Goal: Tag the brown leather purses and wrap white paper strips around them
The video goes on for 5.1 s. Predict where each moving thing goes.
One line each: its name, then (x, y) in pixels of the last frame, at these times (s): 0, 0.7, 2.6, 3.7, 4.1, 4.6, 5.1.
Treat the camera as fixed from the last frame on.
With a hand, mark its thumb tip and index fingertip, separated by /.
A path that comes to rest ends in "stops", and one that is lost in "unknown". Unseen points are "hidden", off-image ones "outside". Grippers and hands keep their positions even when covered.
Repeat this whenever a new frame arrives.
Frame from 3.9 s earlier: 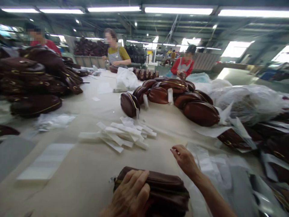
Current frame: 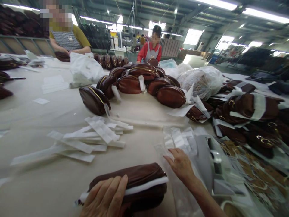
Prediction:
brown leather purse: hidden (131, 211) outside (141, 165) (142, 163) stops
wide translucent white paper strip: (171, 145) (147, 143) hidden outside stops
right hand: (166, 154)/(167, 150) (144, 154)/(146, 153) (137, 216)/outside (144, 180)/(139, 169) (146, 182)/(137, 175) (145, 185)/(136, 179) (136, 181)/(131, 171)

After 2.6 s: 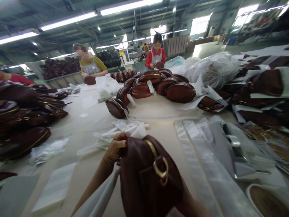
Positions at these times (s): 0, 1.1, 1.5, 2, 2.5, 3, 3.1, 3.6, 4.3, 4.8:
brown leather purse: (151, 178) (159, 151) (160, 150) (159, 151) (159, 151) (155, 148) (155, 148) (156, 150) (157, 151) (159, 150)
long white paper strip: hidden hidden hidden hidden hidden hidden hidden hidden (193, 109) (174, 183)
left hand: (133, 140)/(133, 138) (157, 137)/(154, 138) (157, 138)/(155, 139) (157, 136)/(156, 139) (158, 136)/(156, 139) (157, 135)/(155, 138) (157, 135)/(156, 138) (157, 135)/(156, 139) (157, 134)/(156, 138) (157, 138)/(156, 138)
right hand: (159, 180)/(159, 183) (162, 158)/(156, 151) (165, 163)/(156, 158) (164, 166)/(156, 161) (156, 164)/(151, 156) (164, 168)/(155, 158) (164, 170)/(157, 160) (196, 107)/(199, 107) (192, 109)/(194, 112) (206, 190)/(198, 181)

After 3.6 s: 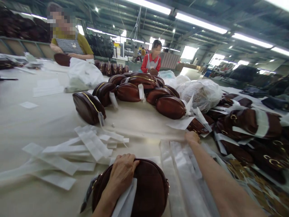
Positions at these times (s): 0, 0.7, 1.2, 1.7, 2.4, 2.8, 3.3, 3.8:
brown leather purse: (131, 189) (132, 190) (135, 185) (134, 182) (135, 185) (136, 185) (134, 190) (134, 190)
long white paper strip: hidden (184, 132) outside outside outside outside hidden hidden
left hand: (137, 161)/(135, 166) (137, 160)/(134, 165) (136, 166)/(135, 163) (137, 166)/(135, 162) (138, 161)/(134, 163) (138, 161)/(134, 163) (137, 161)/(135, 163) (133, 154)/(135, 155)
right hand: (185, 129)/(188, 129) (183, 131)/(184, 135) outside outside outside/(159, 216) outside outside/(135, 208) outside/(126, 197)

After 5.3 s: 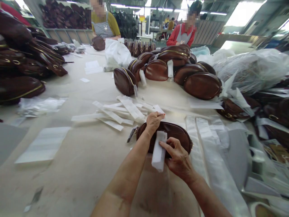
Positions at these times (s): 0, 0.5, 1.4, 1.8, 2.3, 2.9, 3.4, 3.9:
wide translucent white paper strip: (159, 199) (159, 199) (159, 199) (159, 199) (159, 199) (159, 199) (159, 199) (159, 192)
left hand: (163, 115)/(164, 117) (167, 118)/(169, 120) (163, 146)/(163, 149) (164, 159)/(165, 150) (163, 160)/(164, 149) (164, 157)/(165, 148) (164, 157)/(166, 148) (164, 154)/(166, 148)
right hand: (167, 154)/(160, 143) (166, 154)/(160, 143) (169, 153)/(166, 141) (168, 152)/(162, 142) (168, 152)/(162, 142) (174, 166)/(165, 157) (174, 182)/(165, 169) (166, 192)/(158, 195)

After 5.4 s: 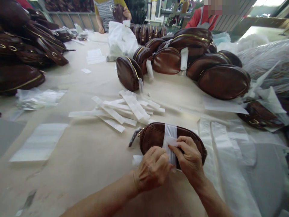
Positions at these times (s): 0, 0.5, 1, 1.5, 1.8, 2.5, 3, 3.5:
brown leather purse: (173, 145) (173, 145) (171, 145) (164, 143) (164, 143) (169, 145) stops
left hand: (170, 164)/(170, 161) (169, 160)/(173, 152) (167, 158)/(171, 154) (170, 158)/(174, 155) (172, 160)/(175, 154) (170, 158)/(174, 154) (169, 160)/(172, 154) (168, 162)/(172, 155)
right hand: (173, 144)/(174, 150) (176, 143)/(176, 148) (246, 176)/(249, 170) outside outside outside (183, 145)/(185, 153) (170, 133)/(169, 127)

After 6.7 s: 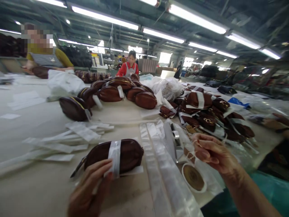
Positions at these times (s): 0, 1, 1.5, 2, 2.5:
hang tags with string: (187, 158) outside outside outside (154, 209)
left hand: (116, 179)/(122, 170) (148, 203)/(158, 186) (154, 197)/(154, 188) outside/(157, 198) outside/(154, 198)
right hand: (198, 142)/(195, 143) (160, 183)/(160, 186) (157, 187)/(151, 186) (163, 190)/(163, 196) (177, 177)/(176, 177)

